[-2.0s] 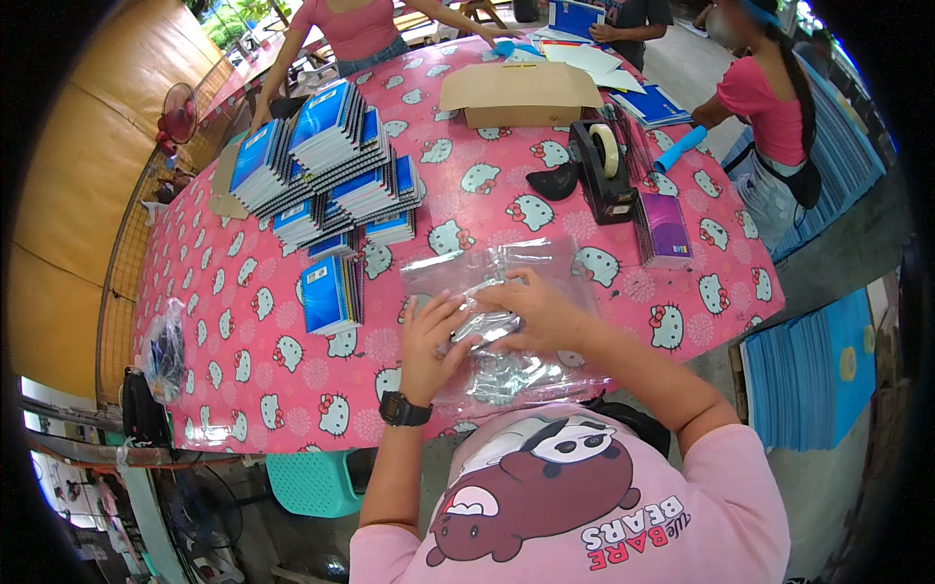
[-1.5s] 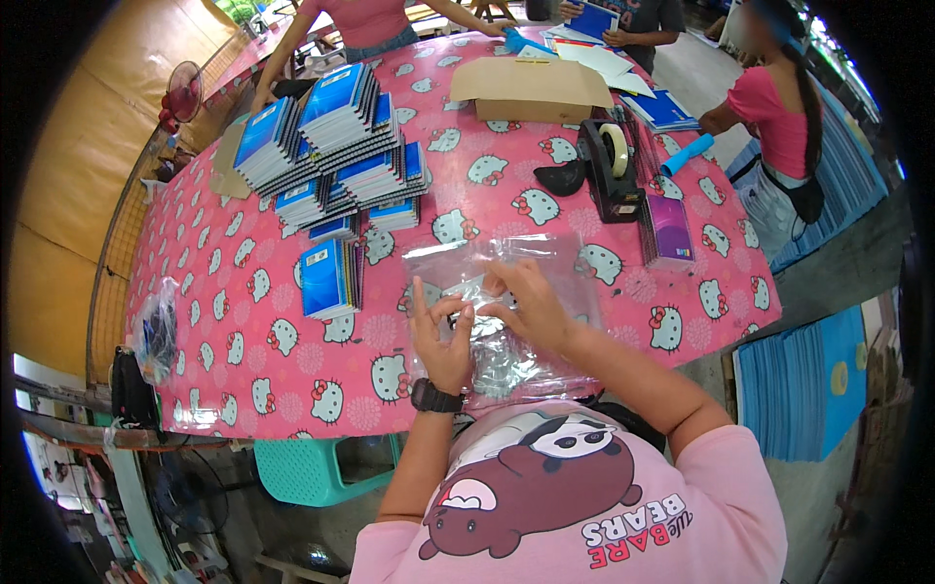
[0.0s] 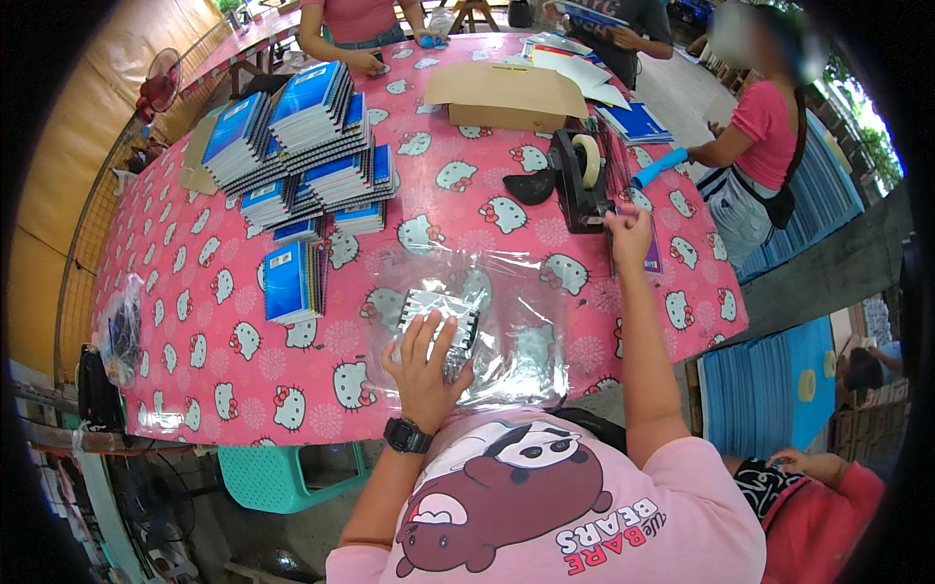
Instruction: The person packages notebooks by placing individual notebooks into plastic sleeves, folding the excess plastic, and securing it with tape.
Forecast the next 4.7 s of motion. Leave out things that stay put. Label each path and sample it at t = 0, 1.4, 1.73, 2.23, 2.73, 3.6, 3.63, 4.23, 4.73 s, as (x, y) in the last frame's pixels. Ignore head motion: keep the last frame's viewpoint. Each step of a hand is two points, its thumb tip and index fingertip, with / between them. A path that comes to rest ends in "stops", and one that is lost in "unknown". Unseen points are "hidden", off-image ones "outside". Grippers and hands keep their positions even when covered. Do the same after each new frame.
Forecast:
plastic-wrapped purple notebook bundle: (440, 324) (451, 325) (471, 288) (660, 275) stops
small stack of blue spiral notebooks: (294, 282) (294, 282) (294, 282) (294, 282) (294, 282) (294, 282) (294, 281) (302, 285) (364, 293)
left hand: (463, 367)/(452, 320) (447, 358)/(459, 295) (472, 291)/(432, 241) (481, 376)/(473, 331) (458, 325)/(421, 292) (261, 284)/(239, 285) (266, 283)/(248, 284) (306, 297)/(299, 286) (388, 333)/(351, 290)
right hand: (606, 208)/(619, 202) (438, 305)/(441, 294) (471, 339)/(498, 262) (644, 291)/(677, 252) (493, 327)/(487, 286) (450, 343)/(438, 312) (446, 341)/(433, 312) (307, 268)/(325, 271) (386, 329)/(388, 260)

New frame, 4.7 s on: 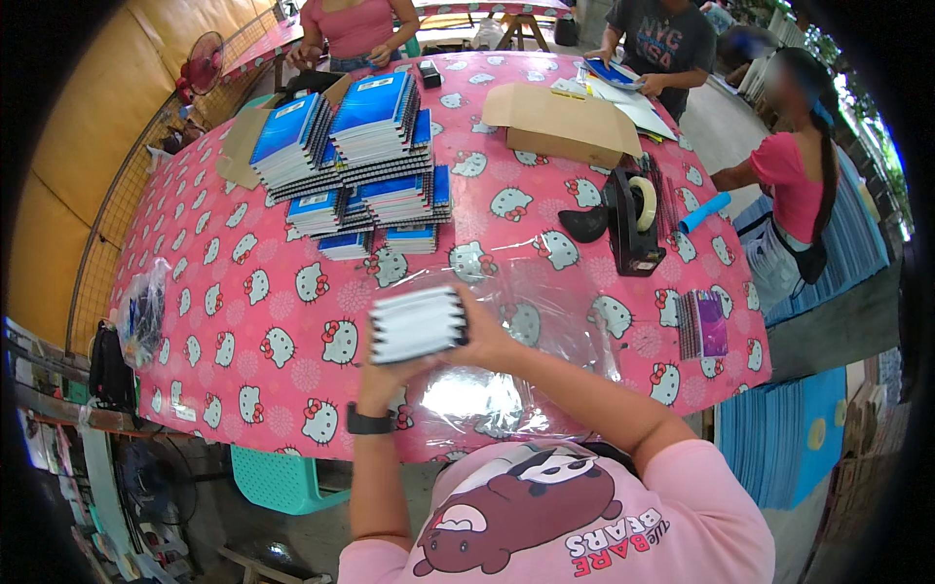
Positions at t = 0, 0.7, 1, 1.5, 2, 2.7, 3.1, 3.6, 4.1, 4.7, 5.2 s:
small stack of blue spiral notebooks: (418, 324) (474, 328) (472, 330) (481, 331) (476, 323) (488, 323) (485, 322) (481, 324) (487, 322) stops
left hand: (433, 362)/(397, 313) (477, 334)/(458, 311) (472, 326)/(464, 319) (482, 326)/(474, 333) (471, 325)/(455, 311) (491, 337)/(457, 303) (487, 337)/(455, 304) (481, 327)/(460, 304) (431, 284)/(444, 283) (476, 323)/(460, 302) (472, 319)/(461, 301)
right hand: (434, 360)/(440, 287) (544, 311)/(540, 287) (550, 304)/(551, 299) (560, 312)/(568, 299) (534, 331)/(524, 291) (509, 254)/(512, 252) (504, 257)/(511, 242) (479, 325)/(503, 283) (481, 327)/(512, 283) (499, 358)/(523, 296) (519, 285)/(520, 266)

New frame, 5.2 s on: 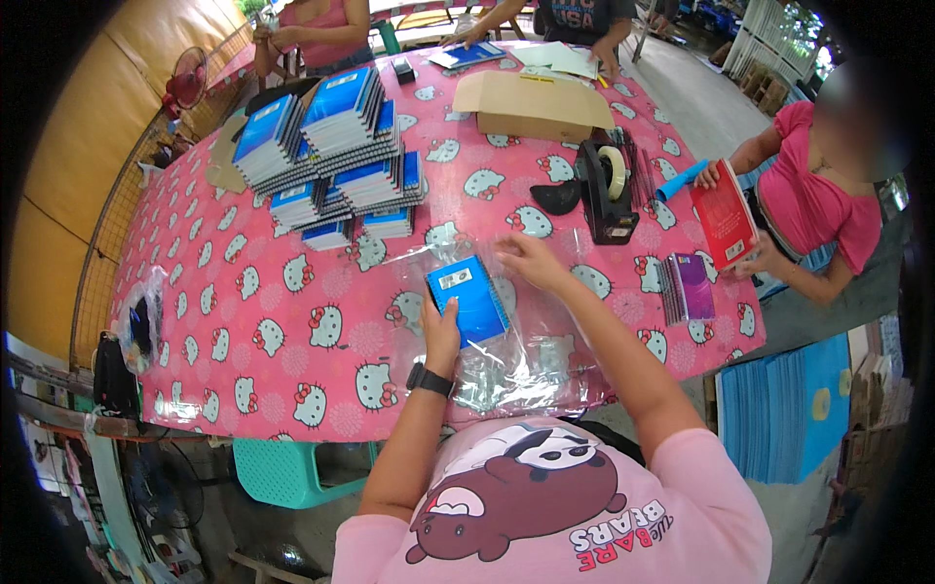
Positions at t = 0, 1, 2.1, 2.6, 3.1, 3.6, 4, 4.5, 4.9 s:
left hand: (450, 298)/(439, 282) (442, 306)/(442, 290) (409, 339)/(406, 330) (472, 324)/(467, 301) (430, 261)/(424, 239) (452, 316)/(442, 280) (473, 321)/(460, 280) (483, 321)/(467, 275) (484, 320)/(469, 275)
right hand: (493, 261)/(493, 244) (479, 296)/(497, 265) (471, 299)/(466, 263) (448, 290)/(454, 256) (459, 287)/(463, 262) (488, 329)/(467, 267) (470, 346)/(465, 267) (506, 323)/(509, 255) (621, 196)/(637, 190)

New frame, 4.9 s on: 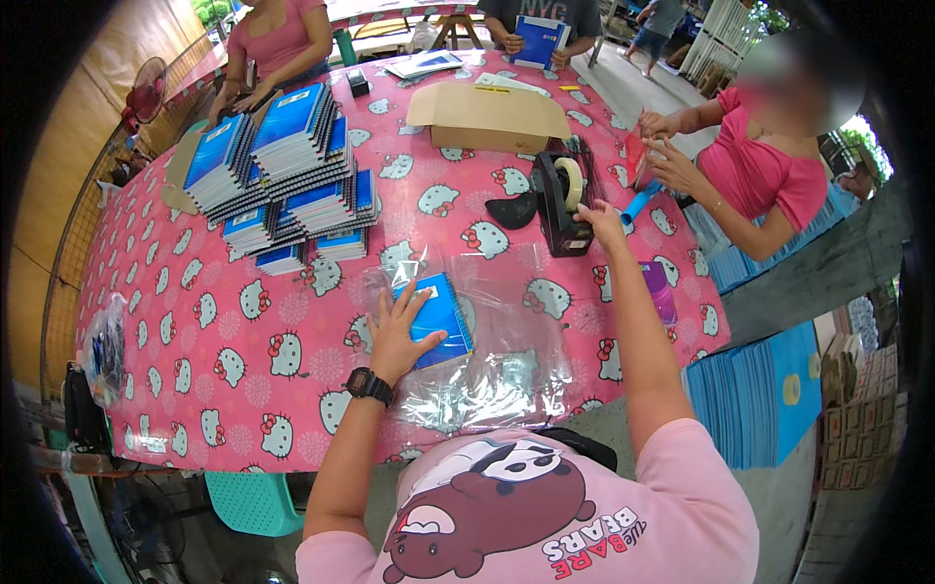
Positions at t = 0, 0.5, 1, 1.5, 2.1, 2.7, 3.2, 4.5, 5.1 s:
clear plastic wrapping sheet: (441, 333) (442, 333) (442, 334) (442, 332) (437, 329) (430, 312) (431, 323) stops
left hand: (446, 338)/(429, 292) (448, 338)/(431, 291) (445, 338)/(428, 288) (447, 336)/(428, 287) (404, 338)/(386, 306) (432, 339)/(400, 292) (398, 303)/(404, 301) (372, 354)/(378, 324) (397, 366)/(418, 320)
right hand: (581, 205)/(597, 198) (534, 254)/(538, 251) (441, 312)/(460, 281) (427, 301)/(433, 280) (482, 330)/(483, 300) (457, 333)/(451, 266) (444, 289)/(442, 289) (475, 355)/(439, 326) (474, 367)/(432, 332)

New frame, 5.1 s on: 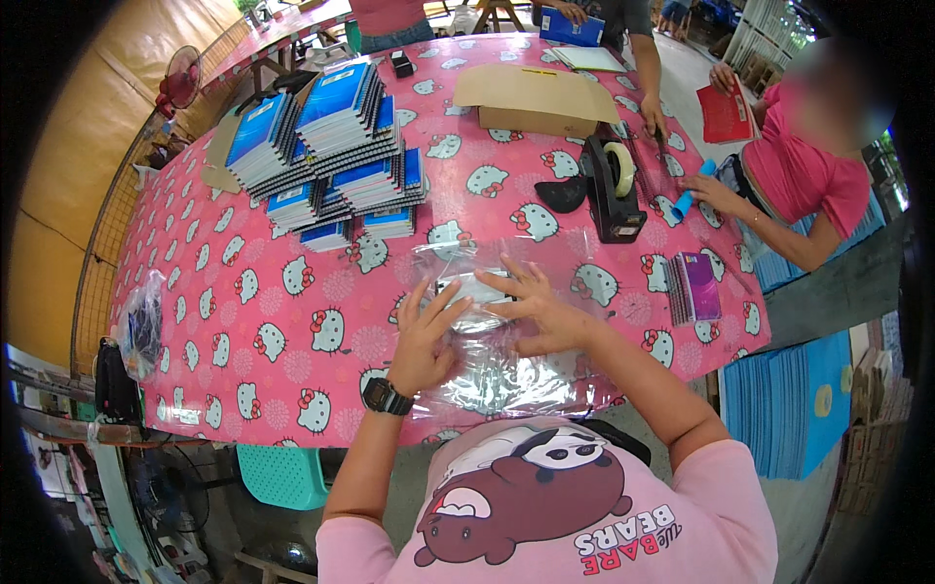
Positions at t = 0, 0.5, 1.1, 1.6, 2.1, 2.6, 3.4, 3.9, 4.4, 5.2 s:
left hand: (441, 346)/(465, 301) (429, 348)/(441, 300) (457, 346)/(484, 302) (459, 349)/(486, 302) (457, 348)/(485, 302) (453, 360)/(484, 300) (479, 336)/(433, 258) (473, 314)/(470, 297) (455, 283)/(403, 239) (502, 349)/(485, 300)
right hand: (518, 351)/(479, 314) (540, 331)/(494, 307) (509, 313)/(478, 282) (641, 198)/(657, 191) (604, 241)/(612, 241) (478, 292)/(495, 244) (484, 264)/(487, 237) (493, 319)/(488, 279) (468, 296)/(477, 246) (642, 201)/(656, 190)

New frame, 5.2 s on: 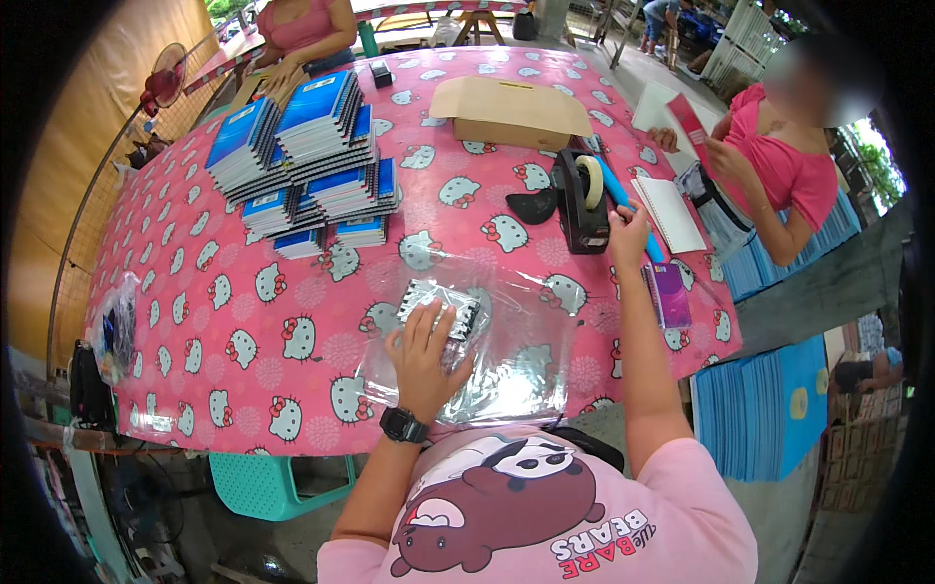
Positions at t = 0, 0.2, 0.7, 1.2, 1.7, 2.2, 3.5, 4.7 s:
small stack of blue spiral notebooks: (440, 312) (438, 312) (435, 311) (439, 316) (447, 309) (461, 309) (456, 316) (457, 325)
clear plastic wrapping sheet: (443, 315) (440, 315) (438, 314) (443, 319) (453, 311) (461, 312) (456, 316) (460, 327)
left hand: (469, 357)/(451, 309) (465, 360)/(450, 308) (461, 357)/(444, 302) (457, 360)/(444, 303) (440, 331)/(461, 267) (453, 348)/(426, 299) (454, 356)/(449, 341) (438, 381)/(465, 334)
right hand: (608, 211)/(622, 200) (598, 208)/(613, 202) (525, 257)/(528, 248) (429, 296)/(424, 260) (489, 279)/(495, 262) (473, 350)/(475, 280) (482, 326)/(474, 288) (522, 261)/(525, 229)

